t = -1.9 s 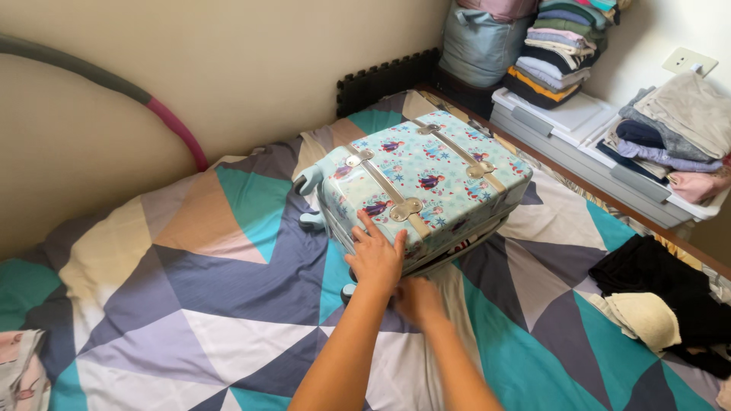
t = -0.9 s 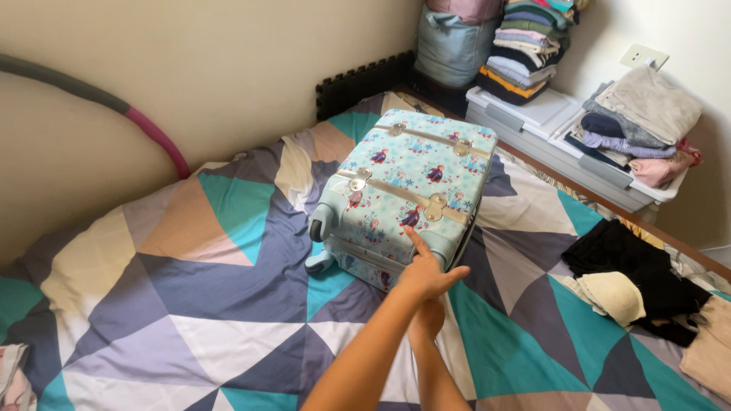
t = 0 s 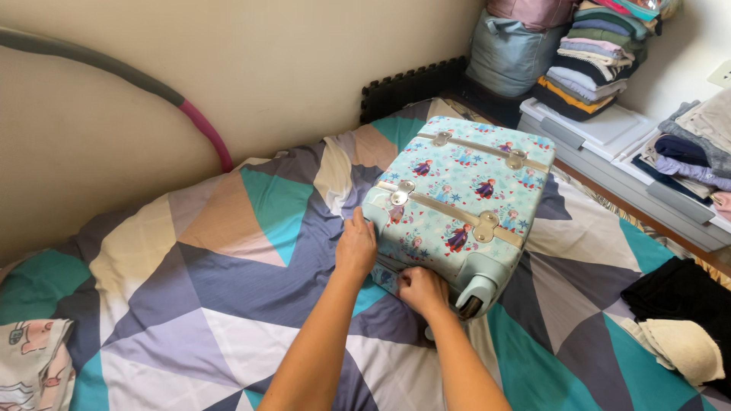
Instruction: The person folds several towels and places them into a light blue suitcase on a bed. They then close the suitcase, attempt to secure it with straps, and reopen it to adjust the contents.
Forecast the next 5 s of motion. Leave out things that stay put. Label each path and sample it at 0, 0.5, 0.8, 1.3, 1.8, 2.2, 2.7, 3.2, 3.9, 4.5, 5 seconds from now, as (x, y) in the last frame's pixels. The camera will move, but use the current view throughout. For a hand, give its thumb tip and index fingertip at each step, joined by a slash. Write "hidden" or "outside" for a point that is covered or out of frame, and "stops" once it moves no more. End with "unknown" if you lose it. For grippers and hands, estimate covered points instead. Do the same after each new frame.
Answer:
light blue patterned suitcase: (460, 208) (456, 205) (458, 206) (462, 209) (448, 203) (448, 198) (440, 206) (404, 219) (390, 242) (380, 241) (374, 244)
left hand: (370, 225)/(357, 210) (427, 273)/(390, 247) (429, 273)/(390, 244) (430, 278)/(395, 248) (422, 280)/(392, 236) (447, 244)/(425, 214) (399, 241)/(389, 218) (298, 245)/(305, 235) (279, 311)/(275, 312) (356, 286)/(351, 259) (400, 275)/(376, 253)
right hand: (400, 282)/(401, 285) (454, 296)/(454, 294) (412, 303)/(423, 291) (385, 303)/(394, 295) (523, 289)/(511, 285) (534, 264)/(508, 258) (526, 235)/(513, 223) (322, 199)/(333, 210) (247, 312)/(262, 304) (445, 241)/(456, 226) (453, 236)/(468, 224)

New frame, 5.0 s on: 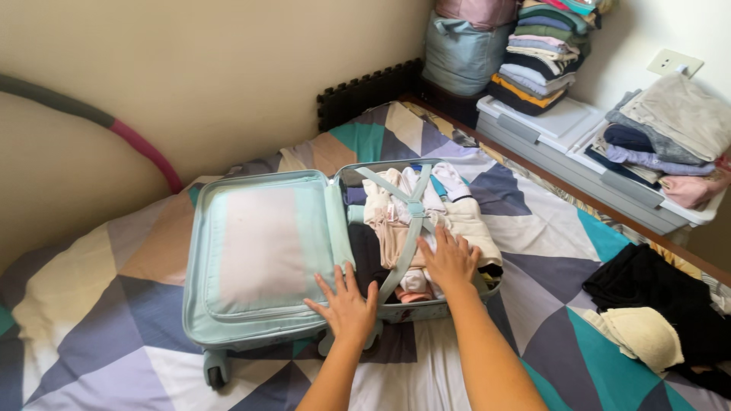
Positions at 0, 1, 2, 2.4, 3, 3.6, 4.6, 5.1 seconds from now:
light blue patterned suitcase: (345, 253) (335, 232) (311, 251) (319, 239) (350, 234) (358, 245) (359, 259) (359, 259)
left hand: (371, 285)/(346, 263) (338, 264)/(338, 238) (320, 301)/(285, 302) (322, 296)/(288, 295) (301, 268)/(280, 252) (295, 273)/(279, 252) (352, 267)/(343, 268) (360, 270)/(354, 275)
right hand: (425, 240)/(440, 227) (422, 259)/(446, 255) (418, 242)/(428, 244) (444, 224)/(447, 198) (465, 273)/(472, 263) (459, 312)/(473, 300) (377, 265)/(375, 270) (385, 269)/(378, 277)

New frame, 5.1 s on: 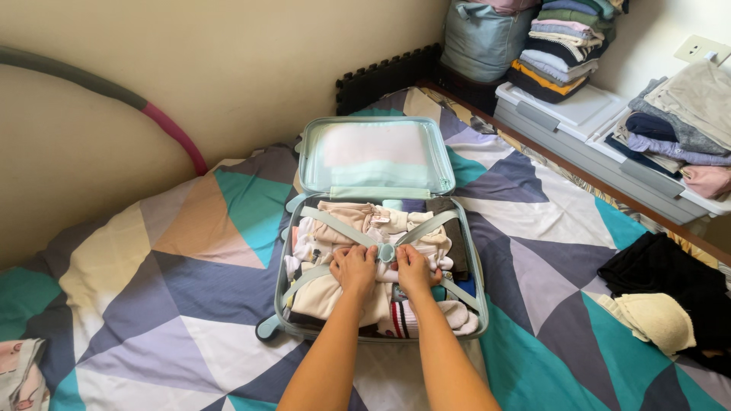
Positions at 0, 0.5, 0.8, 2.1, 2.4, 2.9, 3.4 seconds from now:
folded cream cloth: (324, 297) (324, 297) (324, 297) (322, 306) (374, 243) (413, 252) (510, 241)
left hand: (375, 248)/(369, 253) (344, 233)/(352, 242) (223, 226)/(240, 230) (296, 308)/(284, 310) (343, 244)/(327, 228) (382, 264)/(358, 243) (431, 276)/(419, 250)
right hand: (399, 248)/(393, 256) (429, 245)/(419, 250) (520, 245)/(515, 245) (344, 275)/(349, 264) (410, 236)/(420, 223) (403, 289)/(397, 242) (504, 253)/(504, 237)

